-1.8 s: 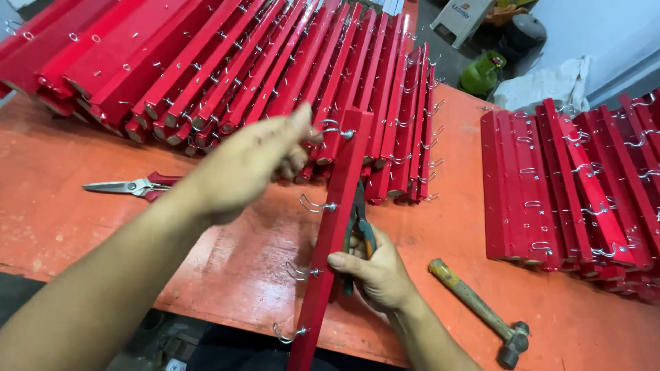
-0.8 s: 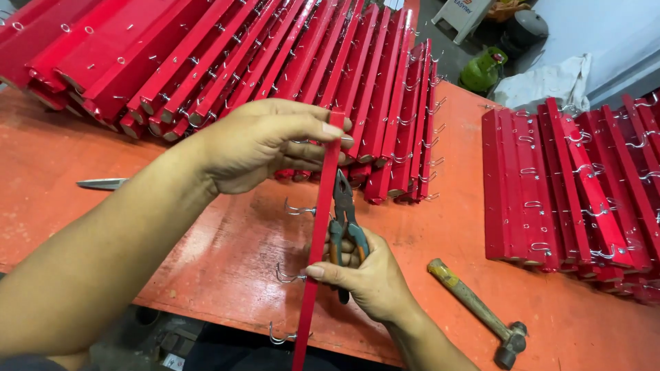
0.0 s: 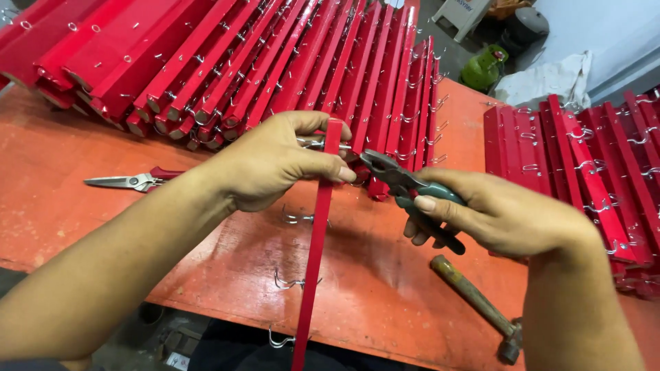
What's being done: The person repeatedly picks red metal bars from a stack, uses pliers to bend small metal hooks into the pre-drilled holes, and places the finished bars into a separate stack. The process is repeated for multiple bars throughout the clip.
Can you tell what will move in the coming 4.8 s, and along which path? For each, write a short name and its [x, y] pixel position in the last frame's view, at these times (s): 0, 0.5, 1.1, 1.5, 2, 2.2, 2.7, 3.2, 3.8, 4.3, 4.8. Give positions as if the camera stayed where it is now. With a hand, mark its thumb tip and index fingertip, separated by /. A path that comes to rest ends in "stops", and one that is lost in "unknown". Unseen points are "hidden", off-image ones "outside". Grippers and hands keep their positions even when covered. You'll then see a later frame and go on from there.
pliers with teal and orange handles: [404, 185] [395, 175] [379, 187] [343, 205] [361, 201] [361, 200] [342, 210] [337, 234] [454, 182] [482, 92] [438, 72]
red bar with metal hooks: [315, 258] [314, 259] [309, 258] [309, 255] [310, 255] [313, 254] [307, 259] [302, 248] [408, 176] [440, 110] [413, 98]
left hand: [349, 177]/[350, 140] [349, 180]/[350, 144] [339, 179]/[338, 146] [338, 173]/[339, 142] [341, 170]/[342, 138] [345, 172]/[347, 139] [335, 176]/[340, 142] [329, 136]/[332, 117] [365, 78]/[355, 54] [372, 139]/[372, 113] [374, 137]/[369, 116]
right hand: [421, 203]/[408, 214] [406, 185]/[398, 201] [383, 175]/[390, 211] [359, 186]/[335, 222] [367, 208]/[352, 222] [366, 207]/[351, 218] [357, 196]/[336, 234] [328, 250]/[321, 245] [414, 213]/[440, 218] [447, 109]/[457, 113] [418, 89]/[425, 94]

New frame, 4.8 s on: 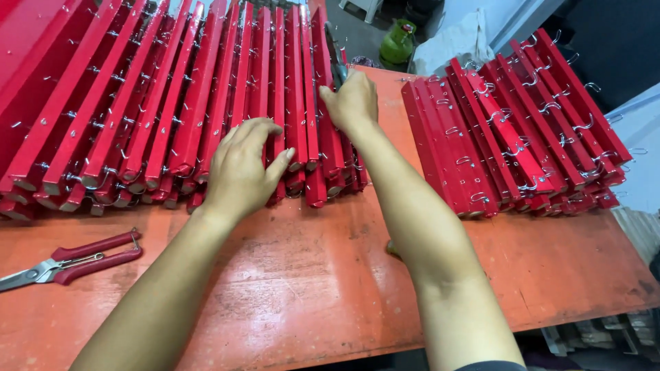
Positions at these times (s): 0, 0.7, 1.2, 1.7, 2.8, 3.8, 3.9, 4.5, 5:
pliers with teal and orange handles: [338, 67] [337, 75] [425, 112] [551, 144] [580, 129] [574, 152] [527, 146] [389, 161] [328, 192]
red bar with metal hooks: [327, 95] [310, 97] [312, 91] [312, 91] [312, 91] hidden hidden hidden hidden
red bar with metal hooks: hidden hidden [582, 113] [582, 113] [574, 108] [413, 152] [404, 166] [332, 242] [295, 282]
left hand: [290, 150]/[278, 130] [294, 152]/[284, 135] [356, 147]/[354, 128] [468, 170]/[472, 152] [507, 168]/[512, 145] [424, 179]/[412, 173] [415, 194]/[405, 189] [302, 129]/[305, 130] [272, 88]/[319, 142]
right hand: [325, 88]/[333, 91] [327, 85]/[339, 101] [415, 128]/[426, 122] [545, 161]/[568, 151] [601, 146]/[600, 141] [541, 135]/[534, 148] [503, 133]/[492, 141] [353, 182]/[363, 176] [288, 242]/[300, 215]

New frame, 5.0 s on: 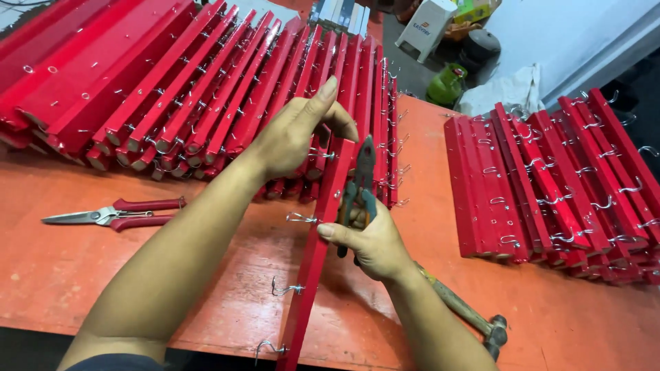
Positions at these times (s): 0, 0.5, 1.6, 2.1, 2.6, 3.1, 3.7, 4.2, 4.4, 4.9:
pliers with teal and orange handles: [360, 190] [342, 187] [374, 211] [373, 212] [328, 209] [312, 204] [321, 202] [313, 214] [312, 216] [341, 220]
red bar with metal hooks: [311, 270] [291, 263] [307, 264] [306, 263] [283, 262] [281, 261] [293, 248] [287, 258] [287, 260] [284, 270]
left hand: [334, 82]/[362, 139] [302, 87]/[323, 138] [347, 156]/[341, 171] [351, 151]/[344, 168] [309, 123]/[309, 143] [295, 102]/[301, 130] [252, 84]/[303, 106] [248, 140]/[305, 154] [264, 146]/[297, 150] [291, 176]/[303, 167]
right hand: [315, 227]/[330, 207] [324, 222]/[326, 202] [382, 220]/[362, 224] [380, 214]/[367, 231] [338, 191]/[323, 242] [311, 197]/[300, 223] [293, 228]/[301, 211] [287, 241]/[287, 214] [287, 242]/[289, 218] [341, 222]/[329, 229]

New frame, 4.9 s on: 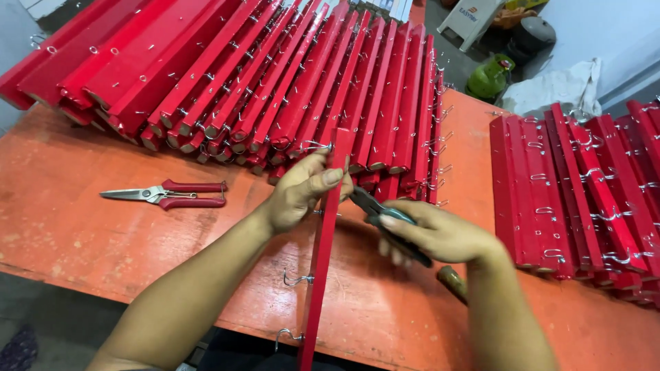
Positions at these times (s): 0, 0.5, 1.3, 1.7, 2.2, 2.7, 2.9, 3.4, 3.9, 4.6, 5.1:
pliers with teal and orange handles: [384, 220] [388, 242] [346, 257] [343, 251] [382, 211] [405, 196] [404, 194] [397, 198] [400, 199] [418, 222] [419, 239]
red bar with metal hooks: [321, 263] [327, 264] [314, 256] [315, 255] [362, 210] [387, 187] [388, 186] [376, 187] [378, 191] [364, 188] [374, 192]
left hand: [340, 171]/[351, 162] [352, 178]/[360, 171] [332, 162]/[325, 187] [312, 138]/[336, 165] [334, 167]/[334, 134] [356, 201]/[359, 181] [322, 143]/[356, 139] [352, 164]/[380, 160] [370, 157]/[397, 133] [381, 176]/[392, 157] [395, 192]/[403, 169]
right hand: [384, 222]/[370, 227] [396, 247]/[379, 257] [354, 240]/[347, 286] [344, 252]/[328, 268] [357, 226]/[367, 227] [374, 206]/[383, 203] [370, 207]/[378, 200] [356, 217]/[371, 202] [356, 227]/[372, 208] [416, 237]/[407, 246] [426, 252]/[426, 266]

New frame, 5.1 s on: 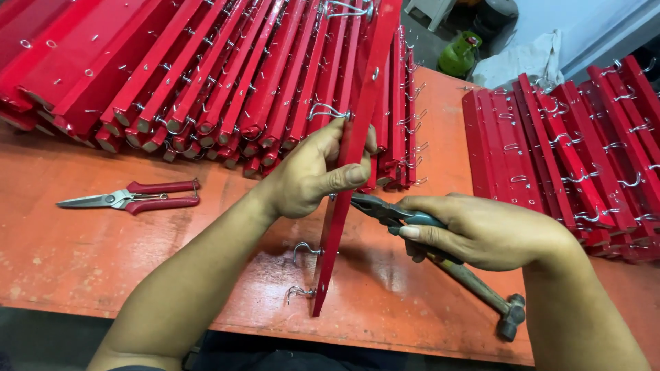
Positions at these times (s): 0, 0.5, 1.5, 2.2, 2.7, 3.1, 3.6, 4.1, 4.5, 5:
pliers with teal and orange handles: [397, 218] [386, 220] [364, 213] [424, 197] [453, 186] [431, 221] [394, 209] [363, 206] [395, 220] [386, 234]
red bar with metal hooks: [346, 175] [338, 175] [327, 166] [361, 161] [416, 169] [419, 214] [360, 250] [333, 250] [323, 248] [319, 259]
left hand: [366, 172]/[374, 149] [355, 165]/[350, 159] [318, 102]/[333, 127] [321, 123]/[316, 121] [375, 175]/[377, 205] [427, 275]/[415, 283] [364, 194]/[370, 188] [350, 219]/[358, 193] [342, 219]/[341, 189] [343, 238]/[342, 206]
right hand: [404, 231]/[406, 245] [390, 220]/[401, 246] [357, 225]/[353, 232] [417, 207]/[392, 193] [475, 185]/[445, 172] [460, 179]/[422, 176] [378, 223]/[366, 210] [338, 240]/[330, 213] [402, 233]/[385, 235] [401, 246]/[408, 262]

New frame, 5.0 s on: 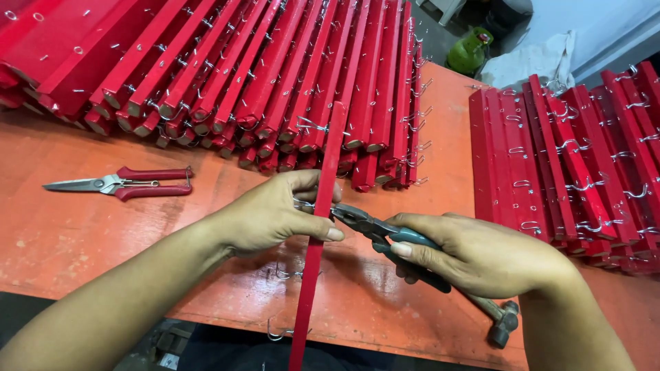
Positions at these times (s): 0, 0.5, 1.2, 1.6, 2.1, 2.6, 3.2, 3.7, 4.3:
pliers with teal and orange handles: [384, 236] [376, 235] [332, 254] [383, 202] [392, 181] [379, 181] [378, 181] [362, 175] [380, 190]
red bar with metal hooks: [312, 258] [309, 260] [301, 256] [313, 265] [330, 268] [328, 268] [330, 268] [318, 265] [284, 264]
left hand: [338, 237]/[339, 203] [335, 236]/[338, 205] [325, 223]/[325, 188] [354, 227]/[350, 186] [341, 172]/[327, 136] [347, 140]/[329, 150] [351, 148]/[336, 156] [345, 156]/[365, 123] [319, 158]/[328, 116]
right hand: [398, 249]/[405, 265] [384, 241]/[402, 261] [336, 256]/[315, 276] [378, 217]/[358, 198] [368, 194]/[356, 174] [351, 207]/[349, 175] [350, 208]/[352, 178] [333, 205]/[338, 170] [380, 202]/[372, 218]

